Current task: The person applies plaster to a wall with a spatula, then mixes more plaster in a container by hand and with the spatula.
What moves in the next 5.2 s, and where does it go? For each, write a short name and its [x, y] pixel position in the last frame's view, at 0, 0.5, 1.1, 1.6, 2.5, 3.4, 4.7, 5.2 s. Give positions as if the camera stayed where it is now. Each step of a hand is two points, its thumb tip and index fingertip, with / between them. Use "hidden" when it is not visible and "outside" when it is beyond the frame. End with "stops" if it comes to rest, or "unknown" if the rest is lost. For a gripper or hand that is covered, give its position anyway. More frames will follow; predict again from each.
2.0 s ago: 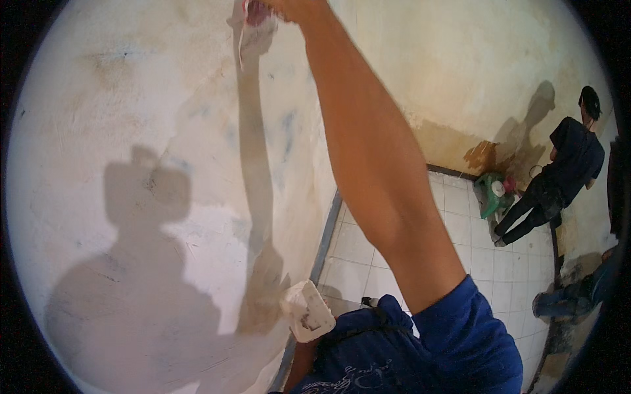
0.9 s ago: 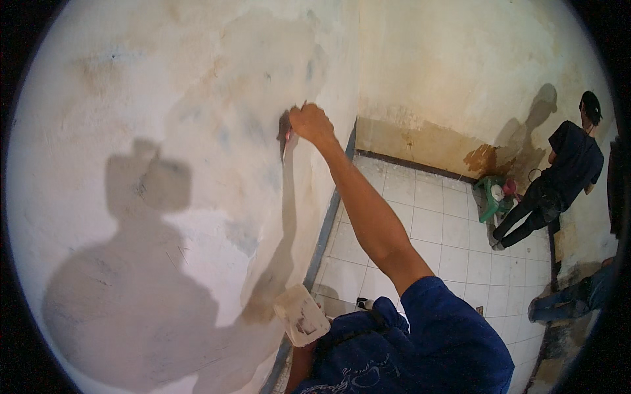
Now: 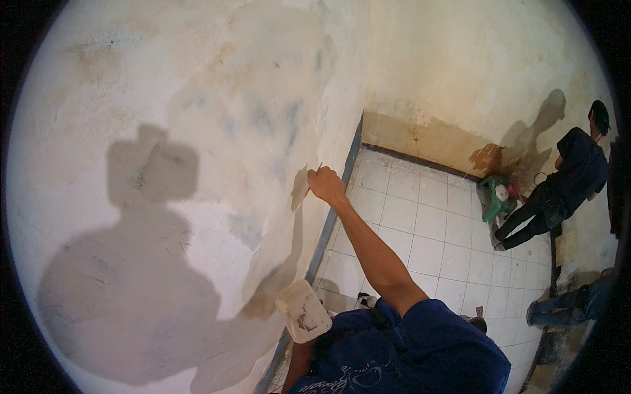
red plastic spatula: [306, 191] [267, 123] [366, 152] [361, 244] [348, 283] [313, 371] [317, 380] [318, 383]
white rectangular plastic container: [304, 311] [304, 309] [302, 310] [299, 305] [347, 380] [363, 381] [351, 380] [345, 381]
left hand: [299, 314]/[308, 300] [303, 317]/[308, 298] [300, 314]/[305, 299] [287, 307]/[300, 290] [343, 390]/[336, 378] outside/[364, 389] [356, 388]/[354, 384] [349, 388]/[348, 383]
right hand: [310, 171]/[320, 176] [277, 87]/[288, 94] [378, 155]/[374, 164] [369, 246]/[372, 253] [353, 278]/[350, 279] [315, 368]/[315, 367] [316, 378]/[315, 378] [317, 381]/[315, 382]

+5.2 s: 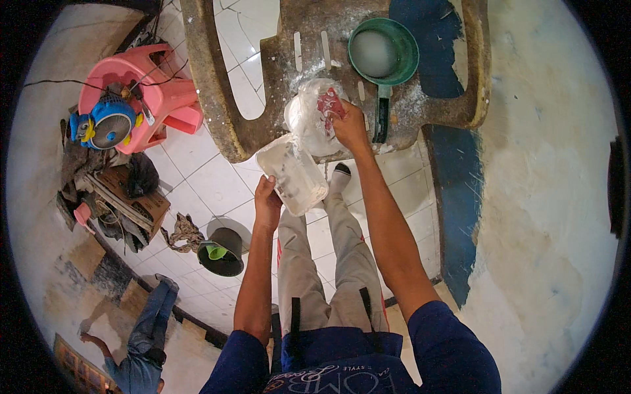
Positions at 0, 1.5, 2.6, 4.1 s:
red plastic spatula: [323, 109] [349, 111] [353, 144] [368, 163]
white rectangular plastic container: [292, 174] [308, 168] [303, 169] [338, 167]
left hand: [271, 176]/[280, 170] [283, 168]/[291, 157] [278, 175]/[288, 162] [323, 180]/[327, 154]
right hand: [331, 115]/[328, 105] [355, 115]/[355, 111] [363, 148]/[362, 138] [375, 169]/[382, 143]

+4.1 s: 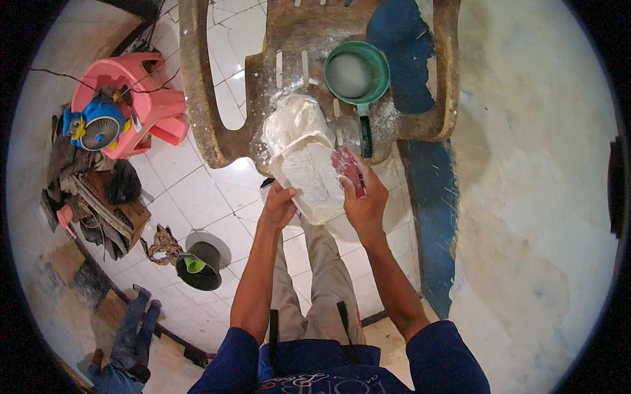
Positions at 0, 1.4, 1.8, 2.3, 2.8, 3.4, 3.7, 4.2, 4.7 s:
red plastic spatula: [337, 173] [322, 119] [317, 98] [316, 91] stops
white rectangular plastic container: [310, 179] [299, 142] [302, 126] [303, 119] [304, 118] [306, 118] stops
green water dipper: [357, 74] [386, 77] [392, 85] [384, 94] [386, 96] [387, 97] stops
left hand: [295, 190]/[300, 166] [278, 154]/[285, 140] [284, 141]/[290, 122] [287, 136]/[294, 117] [290, 135]/[294, 114] [292, 135]/[294, 114] [293, 136]/[297, 115] stops
right hand: [344, 179]/[351, 155] [394, 134]/[393, 131] [403, 145]/[407, 140] [391, 155]/[393, 150] [392, 157]/[395, 150] [393, 157]/[395, 151] stops

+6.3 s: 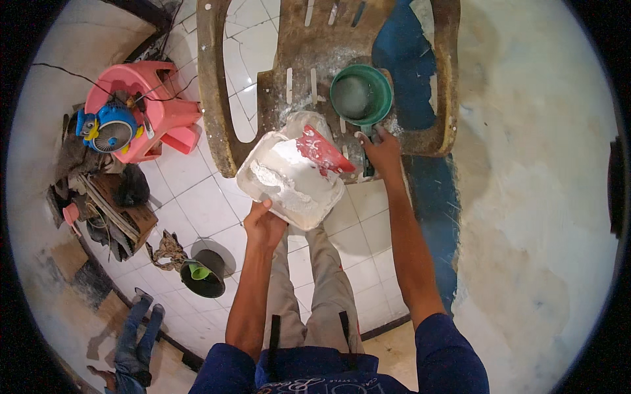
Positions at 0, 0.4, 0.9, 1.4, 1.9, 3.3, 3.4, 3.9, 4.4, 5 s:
red plastic spatula: [312, 154] [364, 186] [472, 299] [488, 386] outside outside outside outside outside outside
white rectangular plastic container: [291, 180] [325, 202] [433, 292] [473, 369] [470, 386] [466, 390] [466, 391] [467, 390] outside outside
left hand: [265, 201]/[270, 174] [294, 216]/[301, 183] [421, 302]/[422, 266] [487, 370]/[481, 351] [495, 374]/[484, 372] [486, 382]/[473, 381] [486, 383]/[474, 382] [482, 385]/[472, 382] outside/[472, 383] outside/[463, 390]
right hand: [360, 134]/[364, 131] [386, 197]/[389, 175] [477, 311]/[479, 298] [482, 392]/[484, 389] outside outside outside outside outside outside

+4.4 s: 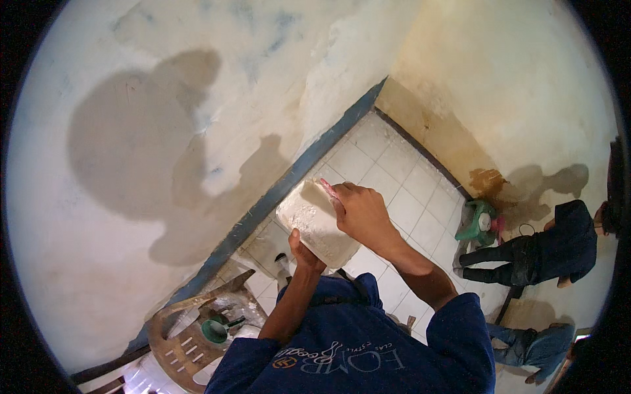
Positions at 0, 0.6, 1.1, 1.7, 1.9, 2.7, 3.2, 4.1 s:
red plastic spatula: [327, 192] [337, 219] [306, 263] [292, 267] [287, 274] [281, 274] [280, 276] [286, 263]
white rectangular plastic container: [317, 223] [330, 230] [316, 246] [299, 267] [295, 264] [294, 263] [292, 268] [288, 267]
left hand: [296, 230]/[312, 205] [311, 242]/[324, 212] [288, 267]/[304, 240] [267, 277]/[287, 248] [264, 273]/[283, 247] [264, 272]/[283, 246] [264, 280]/[281, 251] [256, 275]/[276, 248]
right hand: [339, 202]/[339, 197] [347, 229]/[340, 215] [319, 269]/[308, 256] [305, 273]/[301, 262] [298, 280]/[291, 269] [291, 283]/[288, 274] [290, 287]/[284, 276] [293, 271]/[295, 264]

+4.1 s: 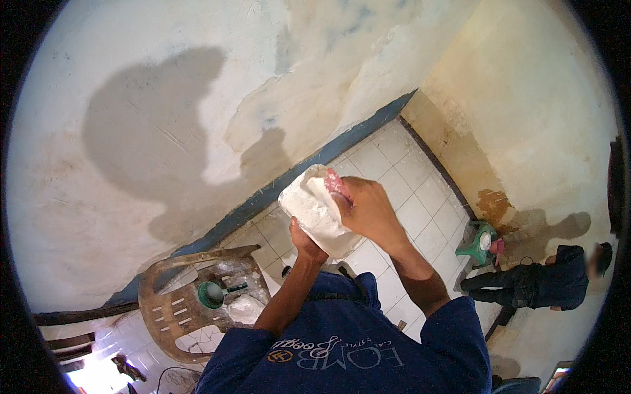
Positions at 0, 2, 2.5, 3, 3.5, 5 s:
red plastic spatula: [331, 189] [321, 202] [313, 208] [312, 206] [307, 203] [338, 191]
right hand: [336, 197]/[338, 192] [327, 212]/[331, 206] [320, 217]/[321, 212] [320, 214]/[321, 208] [319, 211]/[319, 206] [343, 202]/[339, 193]

